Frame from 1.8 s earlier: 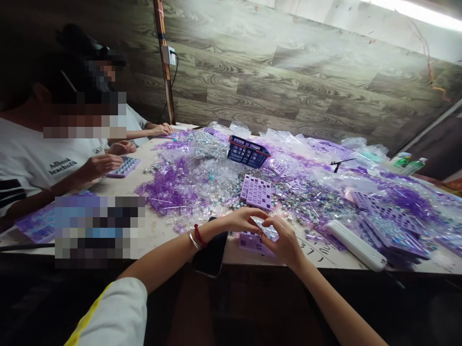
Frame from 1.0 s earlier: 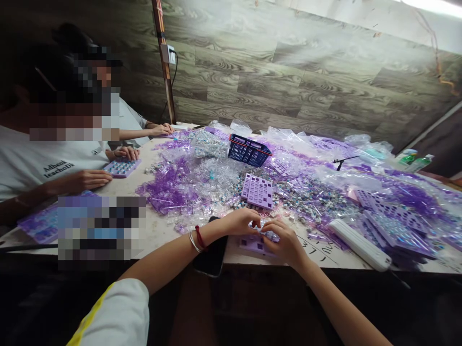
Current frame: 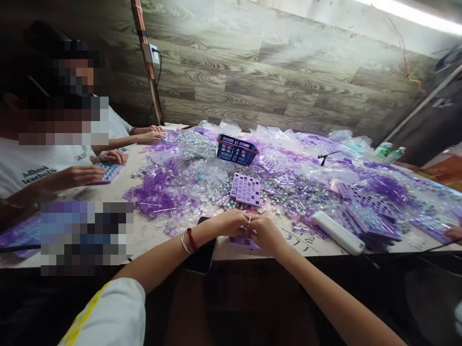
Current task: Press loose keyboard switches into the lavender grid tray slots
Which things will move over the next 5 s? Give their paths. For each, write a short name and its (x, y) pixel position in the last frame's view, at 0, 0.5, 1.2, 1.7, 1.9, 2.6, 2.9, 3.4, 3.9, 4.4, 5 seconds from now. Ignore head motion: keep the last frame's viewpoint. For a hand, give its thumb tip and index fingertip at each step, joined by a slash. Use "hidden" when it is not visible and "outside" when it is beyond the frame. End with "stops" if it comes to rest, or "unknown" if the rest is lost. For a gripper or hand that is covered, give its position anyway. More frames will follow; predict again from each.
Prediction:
small clear keyboard switch: hidden hidden hidden hidden hidden (233, 202) (235, 206) (235, 207) (236, 208) (244, 222) (243, 227)
left hand: (243, 230)/(248, 235) (242, 227)/(243, 229) (209, 195)/(214, 193) (210, 202)/(216, 203) (214, 199)/(217, 200) (232, 208)/(234, 204) (234, 212)/(237, 207) (235, 213)/(237, 208) (235, 214)/(237, 209) (243, 225)/(244, 220) (241, 231)/(242, 227)
right hand: (253, 231)/(246, 237) (253, 236)/(246, 234) (273, 202)/(271, 200) (245, 231)/(241, 232) (244, 230)/(239, 232) (244, 228)/(240, 231) (244, 229)/(239, 231) (243, 229)/(238, 231) (244, 229)/(239, 231) (248, 225)/(244, 220) (248, 231)/(244, 230)

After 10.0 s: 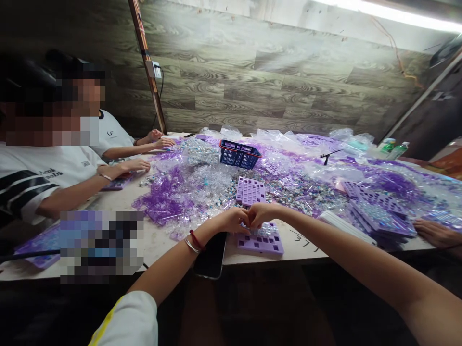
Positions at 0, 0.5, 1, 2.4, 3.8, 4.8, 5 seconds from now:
left hand: (249, 232)/(250, 231) (248, 233)/(249, 230) (251, 222)/(250, 219) (247, 234)/(250, 226) (249, 234)/(248, 232) (248, 229)/(247, 228) (227, 195)/(230, 195)
right hand: (253, 229)/(250, 230) (253, 230)/(251, 229) (251, 218)/(252, 220) (252, 232)/(249, 233) (252, 235)/(257, 232) (249, 237)/(255, 231) (249, 236)/(257, 228)

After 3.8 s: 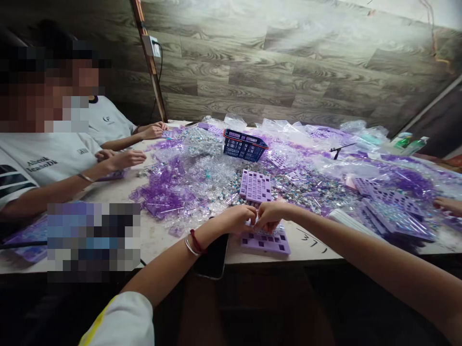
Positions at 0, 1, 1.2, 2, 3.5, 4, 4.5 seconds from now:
left hand: (253, 231)/(252, 229) (252, 226)/(251, 225) (229, 189)/(233, 189) (233, 208)/(239, 209) (252, 227)/(261, 219) (237, 195)/(241, 196) (235, 205)/(235, 208)
right hand: (256, 233)/(261, 230) (253, 235)/(259, 228) (252, 233)/(261, 225) (275, 222)/(279, 228) (255, 231)/(255, 222) (256, 225)/(265, 222) (283, 237)/(284, 242)

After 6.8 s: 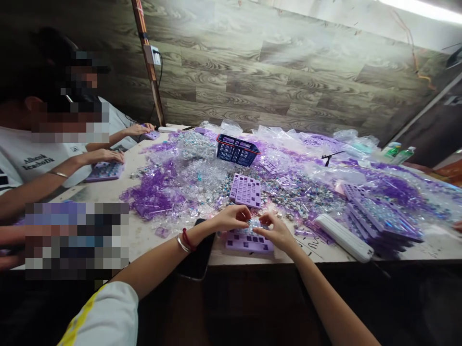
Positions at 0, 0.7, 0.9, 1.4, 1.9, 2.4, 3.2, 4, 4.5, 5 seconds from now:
small clear keyboard switch: hidden hidden hidden hidden hidden hidden (234, 199) (254, 233) stops
left hand: (250, 228)/(250, 221) (249, 228)/(250, 221) (249, 228)/(250, 221) (256, 238)/(253, 228) (232, 201)/(235, 200) (224, 200)/(228, 201) (233, 204)/(234, 204) (251, 237)/(254, 229) (252, 241)/(251, 236) (249, 241)/(249, 238)
right hand: (254, 229)/(260, 224) (254, 233)/(257, 221) (258, 231)/(257, 221) (256, 231)/(254, 228) (252, 238)/(250, 239) (252, 236)/(249, 240) (253, 235)/(251, 239) (256, 236)/(255, 232) (256, 238)/(252, 239) (253, 236)/(255, 240)

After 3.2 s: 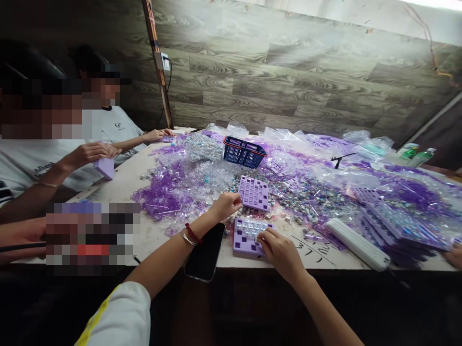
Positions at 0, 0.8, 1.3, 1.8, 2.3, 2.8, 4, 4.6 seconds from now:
small clear keyboard switch: (241, 201) (261, 235) (258, 236) (258, 237) (258, 235) (258, 234) hidden hidden
left hand: (240, 206)/(241, 205) (258, 239)/(262, 231) (260, 243)/(258, 238) (256, 243)/(257, 240) (255, 243)/(257, 241) (258, 244)/(259, 245) (257, 245)/(255, 239) (258, 246)/(255, 239)
right hand: (261, 238)/(258, 241) (264, 238)/(262, 234) (263, 241)/(260, 241) (260, 238)/(263, 242) (263, 239)/(266, 239) (261, 242)/(265, 239) (273, 208)/(269, 209) (273, 208)/(271, 209)

